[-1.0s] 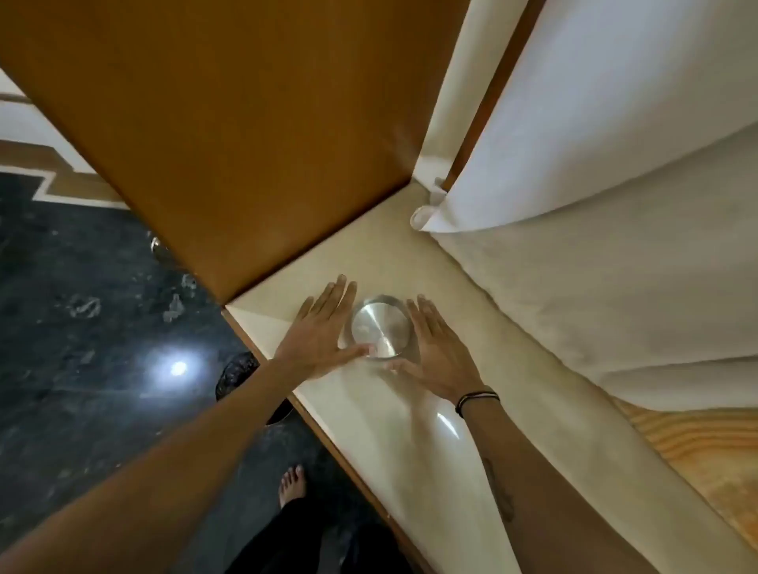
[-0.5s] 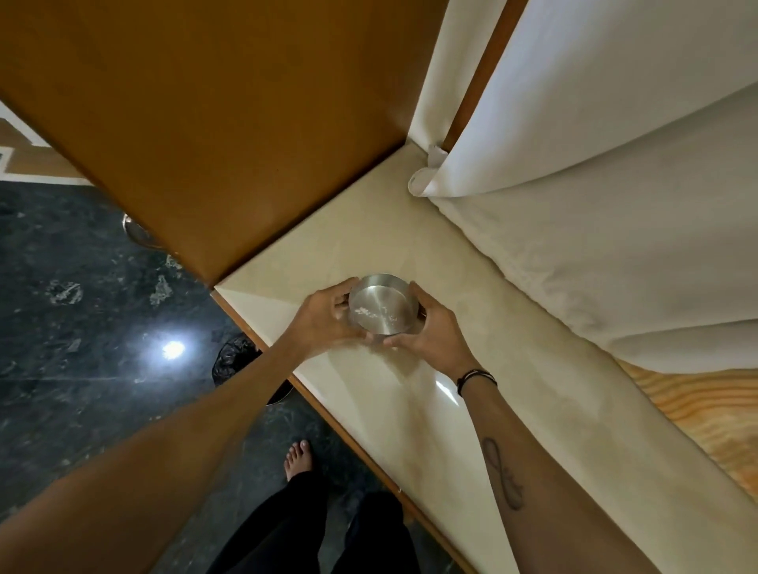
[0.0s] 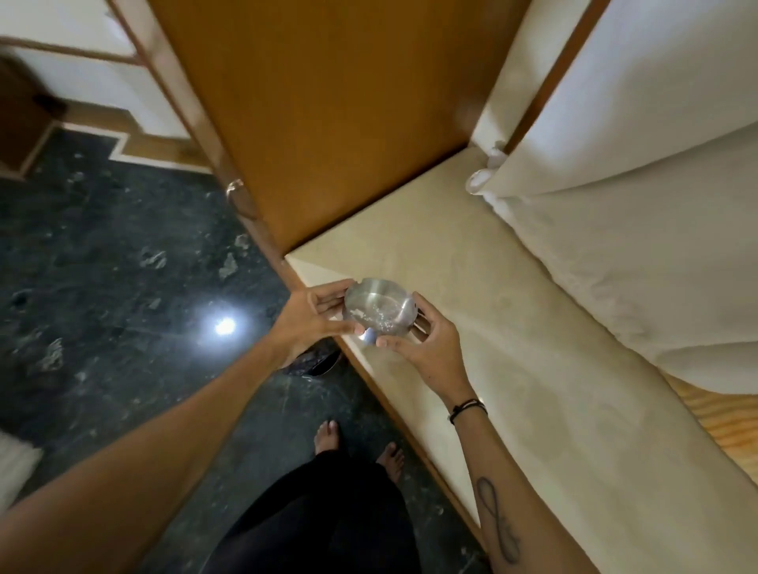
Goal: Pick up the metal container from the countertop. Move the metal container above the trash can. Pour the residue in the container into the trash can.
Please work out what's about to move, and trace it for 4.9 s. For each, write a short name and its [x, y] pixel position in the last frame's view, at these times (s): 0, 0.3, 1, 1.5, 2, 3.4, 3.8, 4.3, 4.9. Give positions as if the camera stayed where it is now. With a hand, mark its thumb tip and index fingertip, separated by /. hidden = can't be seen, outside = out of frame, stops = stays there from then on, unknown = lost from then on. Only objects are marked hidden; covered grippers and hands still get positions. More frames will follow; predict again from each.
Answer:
round steel container: [379, 308] [286, 326] [275, 343] [294, 339] [309, 334] hidden hidden hidden [275, 342]
left hand: [359, 336]/[357, 287] [260, 342]/[261, 303] [252, 344]/[260, 333] [277, 334]/[283, 339] [298, 322]/[297, 325] unknown
right hand: [376, 345]/[400, 297] [300, 371]/[323, 316] [277, 362]/[297, 332] [303, 342]/[311, 333] [329, 337]/[321, 331] [298, 364]/[298, 335] [298, 364]/[297, 335] unknown

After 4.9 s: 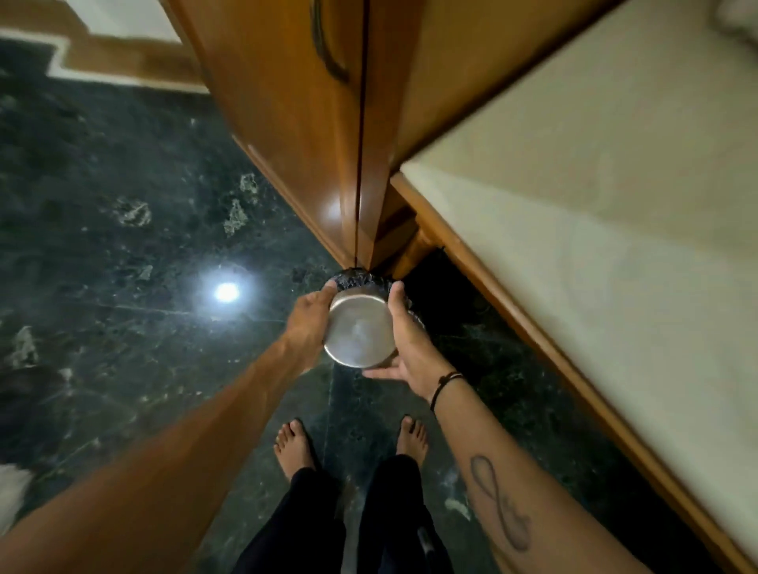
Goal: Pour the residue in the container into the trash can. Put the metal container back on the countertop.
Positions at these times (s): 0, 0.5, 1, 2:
round steel container: [359, 327] [465, 195] outside outside
left hand: [332, 281]/[350, 306] [431, 102]/[462, 130] outside [731, 265]/[707, 153]
right hand: [389, 283]/[382, 308] [409, 324]/[520, 144] outside outside

